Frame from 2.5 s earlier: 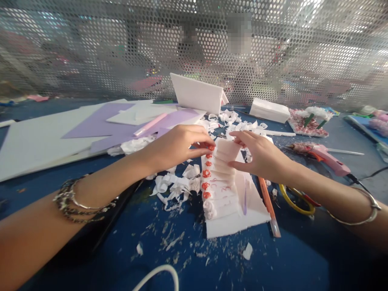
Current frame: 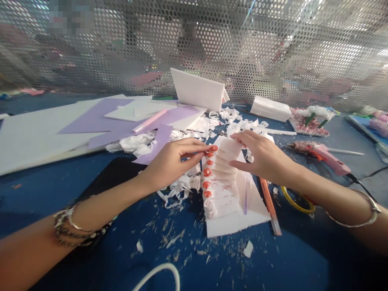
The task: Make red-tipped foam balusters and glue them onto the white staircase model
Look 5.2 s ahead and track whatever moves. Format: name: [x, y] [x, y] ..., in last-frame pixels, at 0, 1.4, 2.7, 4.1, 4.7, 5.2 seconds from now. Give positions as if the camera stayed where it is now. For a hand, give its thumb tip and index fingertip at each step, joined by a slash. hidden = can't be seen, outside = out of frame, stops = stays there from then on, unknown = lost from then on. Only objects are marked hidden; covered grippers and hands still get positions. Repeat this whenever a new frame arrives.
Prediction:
left hand: [205, 154]/[214, 148] [204, 156]/[212, 149] [199, 161]/[215, 149] [192, 153]/[188, 181] [183, 172]/[207, 170] [217, 209]/[204, 186]
right hand: [231, 162]/[231, 139] [231, 162]/[231, 140] [230, 162]/[228, 141] [246, 173]/[243, 143] [272, 185]/[267, 186] [277, 182]/[267, 179]

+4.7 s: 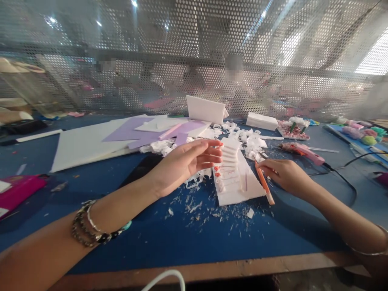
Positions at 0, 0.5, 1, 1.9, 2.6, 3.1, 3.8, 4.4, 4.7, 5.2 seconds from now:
white foam staircase model with red-tipped balusters: [233, 174] [236, 171] [230, 168] [230, 177] [231, 175] [229, 173] [224, 174] [223, 173] [225, 174] [228, 175]
orange craft knife: [264, 184] [265, 184] [263, 186] hidden [279, 180] [262, 183] stops
left hand: [209, 144]/[220, 147] [225, 184]/[215, 171] [213, 174]/[217, 149] [215, 179]/[216, 161] [216, 184]/[211, 168] [213, 183]/[210, 162] [206, 176]/[202, 166] [206, 175]/[199, 170] [211, 179]/[202, 176] [214, 184]/[204, 180]

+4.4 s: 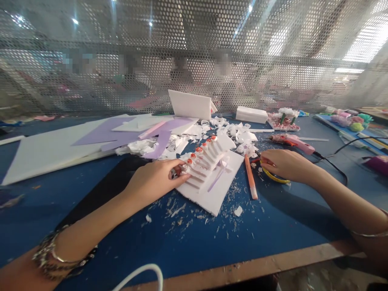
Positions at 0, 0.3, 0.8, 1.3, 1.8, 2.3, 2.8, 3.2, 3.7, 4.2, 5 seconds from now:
white foam staircase model with red-tipped balusters: [210, 171] [212, 171] [216, 172] [215, 172] [215, 173] [214, 176] [214, 177] [213, 180] stops
miniature staircase with green posts and white flowers: [284, 120] [284, 120] [284, 120] [284, 120] [284, 120] [284, 120] [284, 120] [282, 114] [276, 98] [276, 76] [239, 111]
left hand: [190, 174]/[183, 169] [195, 178]/[186, 176] [199, 183]/[189, 179] [199, 182]/[187, 182] [198, 181]/[190, 178] [197, 180]/[192, 177] [196, 179]/[193, 177] [192, 177]/[192, 177] [188, 169]/[189, 167] [187, 172]/[188, 171] [189, 172]/[188, 174]
right hand: [263, 162]/[269, 167] [263, 162]/[267, 166] [263, 163]/[268, 167] [263, 163]/[268, 166] [265, 165]/[266, 168] [305, 115]/[306, 113] [288, 109]/[287, 106] [286, 106]/[286, 105] [271, 90]/[274, 86] [271, 61]/[278, 57] [246, 118]/[241, 97]

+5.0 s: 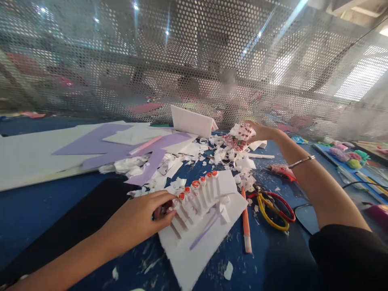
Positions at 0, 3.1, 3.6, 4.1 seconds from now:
miniature staircase with green posts and white flowers: [240, 137] [285, 149] [285, 149] hidden
stack of folded white tissues: [258, 144] [248, 130] [252, 138] [252, 138]
right hand: [247, 143]/[244, 121] [251, 128]/[254, 125] [267, 129]/[268, 126] unknown

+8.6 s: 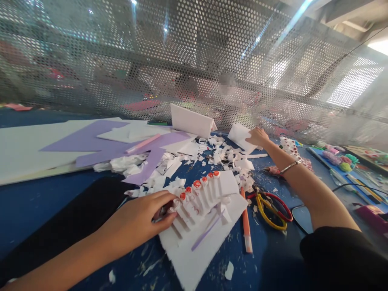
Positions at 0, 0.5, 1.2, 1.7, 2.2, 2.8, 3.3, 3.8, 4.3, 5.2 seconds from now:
white foam staircase model with red-tipped balusters: [201, 219] [202, 219] [203, 218] [205, 217] [196, 207] [192, 199] [188, 207] stops
stack of folded white tissues: [242, 137] [250, 132] [250, 140] stops
small white tissue piece: hidden hidden hidden hidden hidden [261, 141] [217, 232] [207, 231] [210, 247] [206, 232]
right hand: [248, 138]/[249, 135] [261, 130]/[263, 128] [248, 138]/[246, 136] [262, 148]/[256, 147] [244, 162]/[242, 157] [271, 139]/[268, 140] [228, 228]/[228, 228] [207, 259]/[215, 230] [206, 273]/[210, 263] [266, 176]/[270, 185]

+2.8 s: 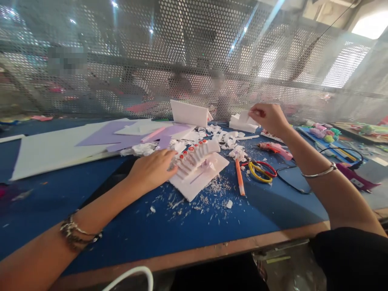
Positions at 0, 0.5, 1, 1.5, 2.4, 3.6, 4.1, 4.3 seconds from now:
small white tissue piece: [244, 117] [213, 164] [208, 170] [211, 179] [208, 175] [214, 191] [210, 194] [211, 192]
left hand: [176, 165]/[176, 155] [216, 178]/[217, 154] [213, 175]/[209, 173] [215, 184]/[208, 185] [201, 180]/[197, 189] [206, 223]/[203, 220] [202, 216]/[200, 219] [200, 216]/[199, 218]
right hand: [251, 114]/[250, 116] [219, 160]/[221, 165] [210, 186]/[213, 170] [210, 191]/[212, 189] [249, 141]/[252, 146] [209, 221]/[208, 221] [207, 215]/[208, 215] [208, 213]/[209, 214]

